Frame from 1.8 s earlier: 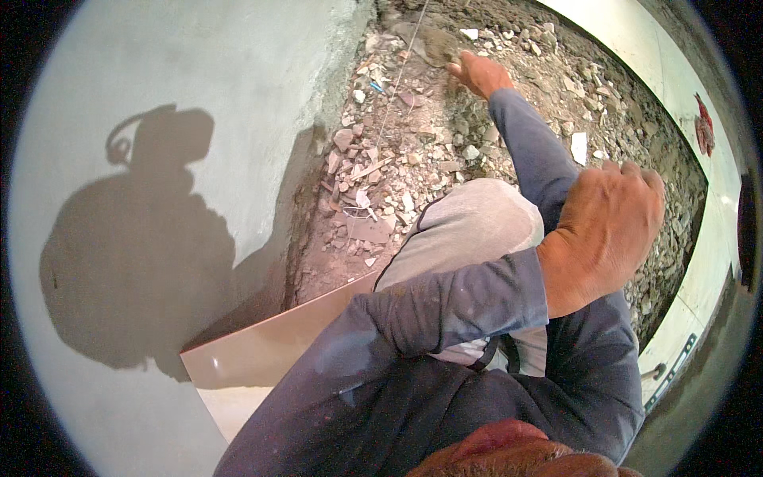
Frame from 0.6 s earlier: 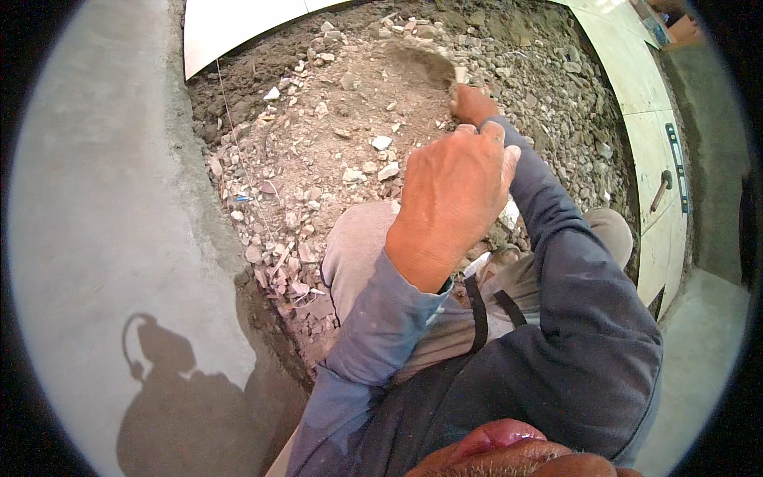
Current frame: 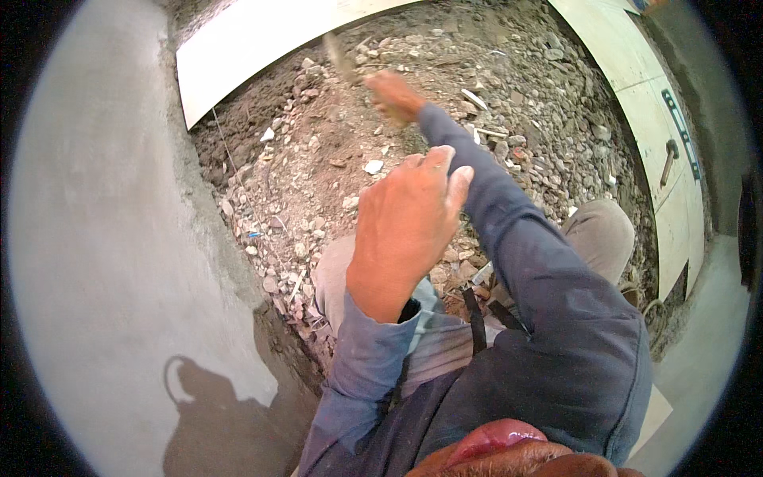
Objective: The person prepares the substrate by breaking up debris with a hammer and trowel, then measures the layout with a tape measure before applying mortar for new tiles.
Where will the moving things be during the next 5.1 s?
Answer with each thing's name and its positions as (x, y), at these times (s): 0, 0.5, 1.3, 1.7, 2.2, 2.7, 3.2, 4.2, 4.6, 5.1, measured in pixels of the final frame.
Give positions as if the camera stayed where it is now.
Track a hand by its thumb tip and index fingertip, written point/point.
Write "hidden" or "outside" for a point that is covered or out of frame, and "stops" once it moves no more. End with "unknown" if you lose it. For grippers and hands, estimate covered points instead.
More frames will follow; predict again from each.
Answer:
pointed trowel with wooden handle: (346, 64) (494, 96) (533, 154) (354, 59) (327, 147) (264, 148) (274, 153) (309, 190) (349, 263) (453, 172)
left hand: (455, 175)/(434, 157) (491, 166)/(474, 149) (527, 219)/(509, 204) (500, 202)/(478, 194) (480, 192)/(460, 186) (471, 193)/(464, 187) (466, 197)/(456, 193) (506, 192)/(499, 191) (532, 182)/(521, 179) (521, 199)/(518, 198)
right hand: (362, 80)/(366, 87) (496, 102)/(486, 122) (518, 148)/(523, 151) (387, 86)/(390, 68) (363, 138)/(348, 129) (303, 167)/(293, 154) (315, 172)/(300, 162) (350, 225)/(343, 199) (430, 230)/(425, 207) (478, 219)/(477, 199)

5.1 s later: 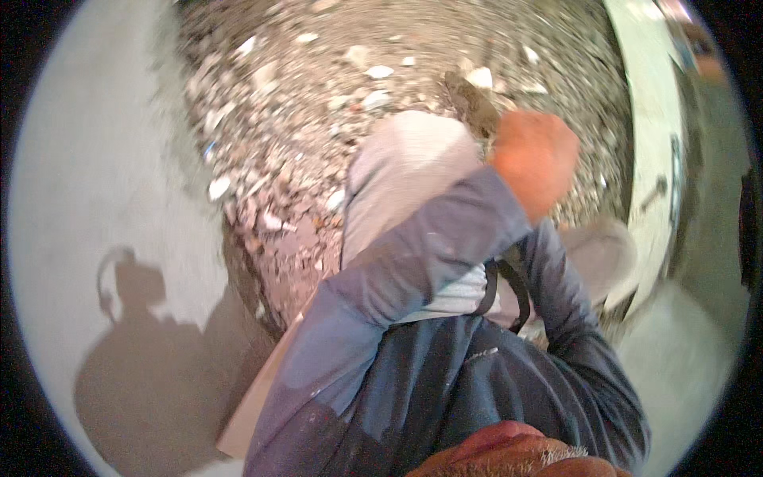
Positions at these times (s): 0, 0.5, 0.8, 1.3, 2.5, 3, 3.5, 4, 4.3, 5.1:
pointed trowel with wooden handle: (475, 110) (580, 97) (370, 137) (517, 147) (518, 44) (471, 39) (566, 79) (598, 217) (612, 118) (507, 2)
claw hammer with black and orange grip: (497, 67) (497, 67) (497, 67) (497, 67) hidden hidden (535, 120) (551, 275) (536, 242) (341, 6)
left hand: (554, 163)/(549, 161) (390, 54)/(364, 40) (360, 64)/(331, 56) (381, 72)/(357, 64) (356, 78)/(335, 76) (337, 73)/(320, 72) (340, 83)/(323, 78) (404, 95)/(388, 82) (463, 121)/(453, 97) (395, 3)/(382, 17)
right hand: (485, 165)/(487, 146) (588, 123)/(582, 110) (409, 147)/(403, 152) (508, 183)/(500, 183) (505, 76)/(514, 73) (463, 69)/(483, 59) (542, 100)/(560, 84) (575, 247)/(590, 238) (577, 148)/(590, 140) (513, 32)/(519, 22)

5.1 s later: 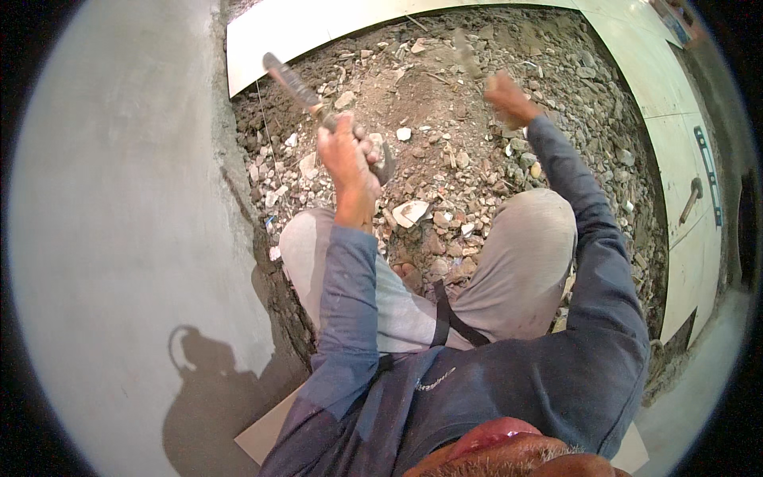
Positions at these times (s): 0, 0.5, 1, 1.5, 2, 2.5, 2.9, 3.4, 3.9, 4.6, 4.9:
pointed trowel with wooden handle: (472, 62) (460, 56) (398, 72) (454, 65) (492, 78) (474, 49) (564, 146) (522, 126) (488, 144) (489, 176) (461, 169)
claw hammer with black and orange grip: (324, 117) (350, 109) (354, 107) (336, 112) (327, 115) (348, 112) (367, 106) (357, 112) (361, 109) (353, 118) (339, 119)
left hand: (356, 107)/(351, 119) (364, 114)/(361, 112) (376, 116)/(373, 111) (361, 118)/(355, 115) (353, 122)/(348, 118) (375, 124)/(370, 120) (384, 122)/(378, 119) (378, 123)/(371, 119) (379, 116)/(374, 112) (373, 117)/(366, 111) (363, 123)/(356, 119)
right hand: (485, 87)/(489, 75) (463, 79)/(463, 89) (416, 84)/(425, 89) (447, 92)/(450, 99) (468, 92)/(470, 97) (474, 67)/(475, 74) (533, 155)/(534, 157) (509, 157)/(513, 150) (512, 191)/(513, 192) (488, 223)/(493, 211) (468, 220)/(472, 204)

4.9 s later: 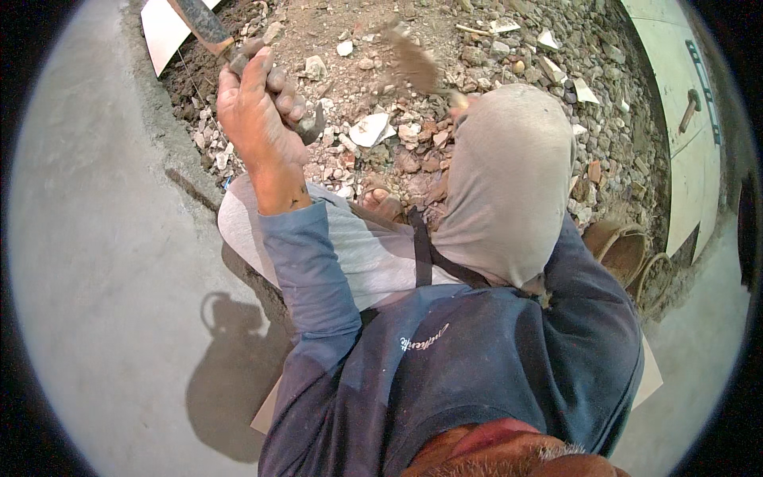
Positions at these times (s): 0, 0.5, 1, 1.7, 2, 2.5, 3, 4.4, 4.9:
pointed trowel with wooden handle: (422, 72) (469, 72) (394, 157) (399, 43) (518, 4) outside outside (563, 20) outside
claw hammer with black and orange grip: (236, 57) (244, 62) (186, 112) (212, 77) (210, 74) (245, 45) (218, 68) (245, 35) (296, 18)
left hand: (263, 51)/(257, 48) (265, 45)/(260, 45) (207, 93)/(204, 87) (228, 72)/(226, 63) (235, 66)/(232, 60) (270, 45)/(267, 40) (249, 63)/(242, 57) (273, 40)/(266, 34) (325, 22)/(317, 22)
right hand: (441, 127)/(444, 109) (500, 123)/(501, 102) (451, 128)/(433, 117) (426, 77)/(427, 56) (521, 41)/(529, 39) outside outside (557, 24)/(563, 29) (540, 30)/(549, 29)

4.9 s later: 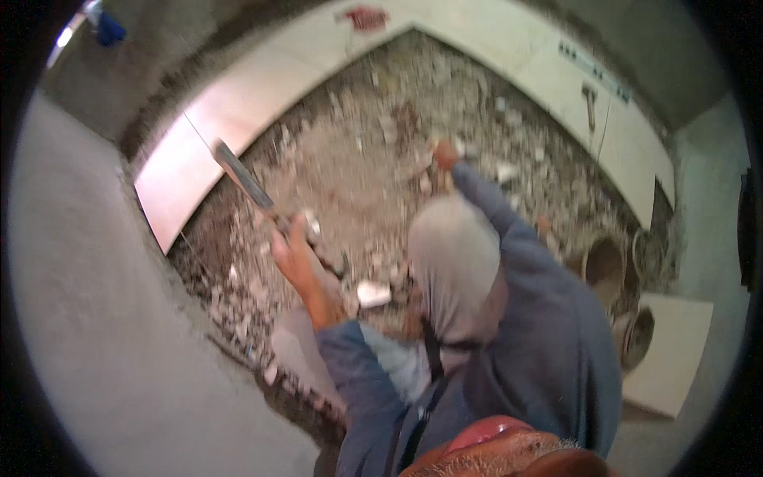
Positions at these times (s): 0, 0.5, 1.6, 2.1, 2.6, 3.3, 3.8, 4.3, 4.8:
pointed trowel with wooden handle: (415, 129) (452, 157) (548, 205) (643, 348) (704, 131) (640, 74) hidden hidden hidden
claw hammer with black and orange grip: (279, 219) (269, 231) (360, 247) (315, 375) (661, 359) (669, 109) hidden hidden hidden
left hand: (299, 220)/(293, 220) (289, 232)/(284, 227) (385, 251)/(380, 252) (324, 445)/(299, 426) outside/(578, 413) unknown
right hand: (432, 153)/(438, 148) (460, 190)/(468, 188) (560, 227)/(564, 219) (663, 378)/(663, 366) unknown

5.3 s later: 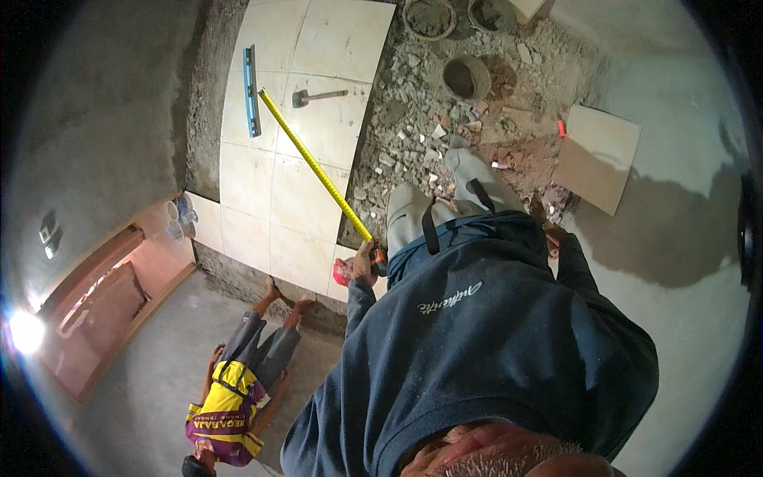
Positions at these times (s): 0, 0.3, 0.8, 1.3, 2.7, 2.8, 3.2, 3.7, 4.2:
pointed trowel with wooden handle: (538, 212) (547, 166) (555, 114) (518, 19) (435, 7) (435, 8) (431, 5) (434, 9) (431, 2)
claw hammer with black and orange grip: hidden (536, 171) (542, 120) (514, 29) (428, 10) (427, 11) (422, 8) (426, 12) (425, 5)
orange tape measure with yellow blade: (376, 255) (375, 220) (369, 132) (359, 104) (389, 63) (387, 62) (386, 60) (386, 56) (387, 53)
left hand: (369, 241)/(374, 242) (365, 199)/(375, 202) (365, 108)/(375, 120) (352, 85)/(360, 90) (384, 48)/(388, 53) (383, 48)/(387, 52) (383, 45)/(388, 50) (385, 42)/(386, 48) (382, 38)/(383, 45)
right hand: (540, 239)/(543, 239) (548, 194)/(551, 194) (559, 138)/(569, 137) (528, 40)/(533, 37) (433, 12)/(437, 16) (434, 15)/(437, 17) (429, 10)/(433, 15) (430, 14)/(438, 19) (429, 9)/(433, 12)

